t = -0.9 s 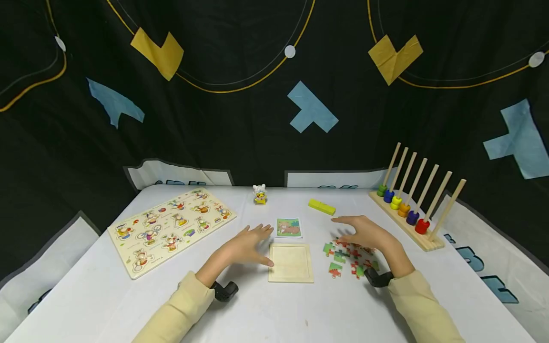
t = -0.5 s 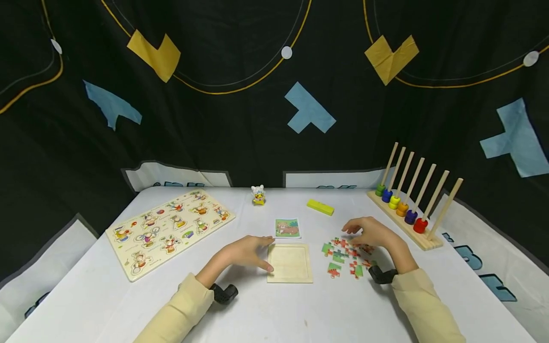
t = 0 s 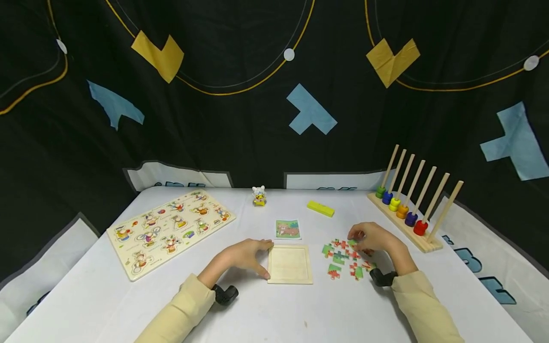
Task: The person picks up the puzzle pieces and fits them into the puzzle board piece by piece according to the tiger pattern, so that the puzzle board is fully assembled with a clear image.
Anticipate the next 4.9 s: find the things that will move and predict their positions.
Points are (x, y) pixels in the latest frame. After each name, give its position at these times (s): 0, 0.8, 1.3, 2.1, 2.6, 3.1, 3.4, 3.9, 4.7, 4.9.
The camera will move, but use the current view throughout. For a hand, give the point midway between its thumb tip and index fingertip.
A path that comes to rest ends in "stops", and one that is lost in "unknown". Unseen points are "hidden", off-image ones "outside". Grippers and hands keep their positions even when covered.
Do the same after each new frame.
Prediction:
green and orange corner puzzle piece: (352, 243) (351, 239) (340, 236) (307, 247) (291, 251) (280, 253) stops
right hand: (343, 244) (341, 238) (328, 236) (298, 244) (283, 246) (273, 248) stops

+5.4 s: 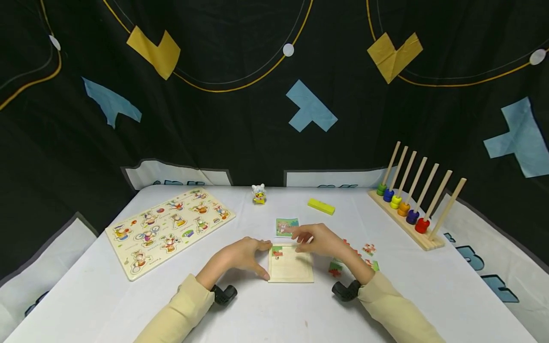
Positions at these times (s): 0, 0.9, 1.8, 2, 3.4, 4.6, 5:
green and orange edge puzzle piece: hidden (328, 249) (328, 245) (324, 241) (289, 247) stops
right hand: (288, 244) (320, 247) (322, 241) (320, 237) (282, 245) (282, 249) (282, 251)

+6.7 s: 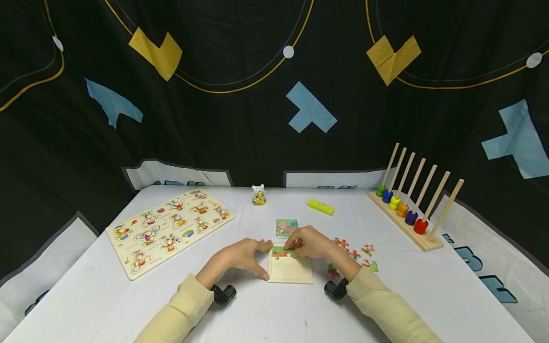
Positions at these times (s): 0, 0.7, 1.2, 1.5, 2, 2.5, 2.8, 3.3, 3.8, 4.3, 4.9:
green and blue corner puzzle piece: hidden (338, 259) (338, 259) (337, 256) (337, 256) (335, 254) (334, 253) (332, 253) (327, 250) (319, 250) (304, 252)
right hand: (282, 252) (291, 245) (318, 253) (328, 255) (329, 254) (328, 252) (328, 253) (326, 253) (319, 247) (312, 244) (296, 243)

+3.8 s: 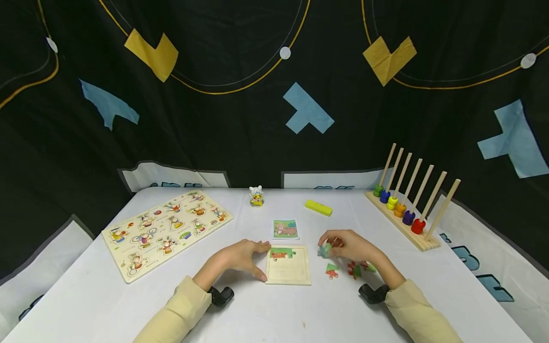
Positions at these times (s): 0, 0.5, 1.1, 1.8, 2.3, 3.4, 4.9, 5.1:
green and blue corner puzzle piece: (325, 251) (317, 251) (302, 253) (298, 254) stops
right hand: (317, 248) (310, 245) (294, 244) (289, 247) (289, 247) (288, 251) stops

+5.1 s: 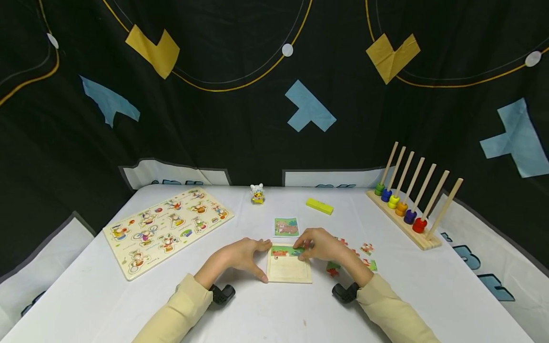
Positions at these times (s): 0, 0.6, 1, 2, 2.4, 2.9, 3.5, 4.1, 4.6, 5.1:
orange, white and green puzzle piece: (367, 248) (367, 248) (367, 248) (367, 246) (363, 244) (351, 236) (324, 242) (309, 244) (291, 250) (280, 256)
right hand: (290, 253) (314, 243) (336, 236) (357, 246) (356, 239) (342, 234) (317, 241) (303, 244) (286, 249) (274, 254)

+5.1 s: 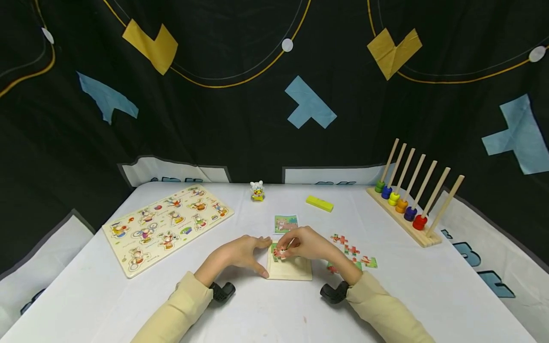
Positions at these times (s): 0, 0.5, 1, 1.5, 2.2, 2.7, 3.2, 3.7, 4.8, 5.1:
right hand: (274, 252) (273, 254) (274, 255) (272, 258) (270, 258) (270, 258) (277, 255) (305, 238) (330, 238) (329, 238)

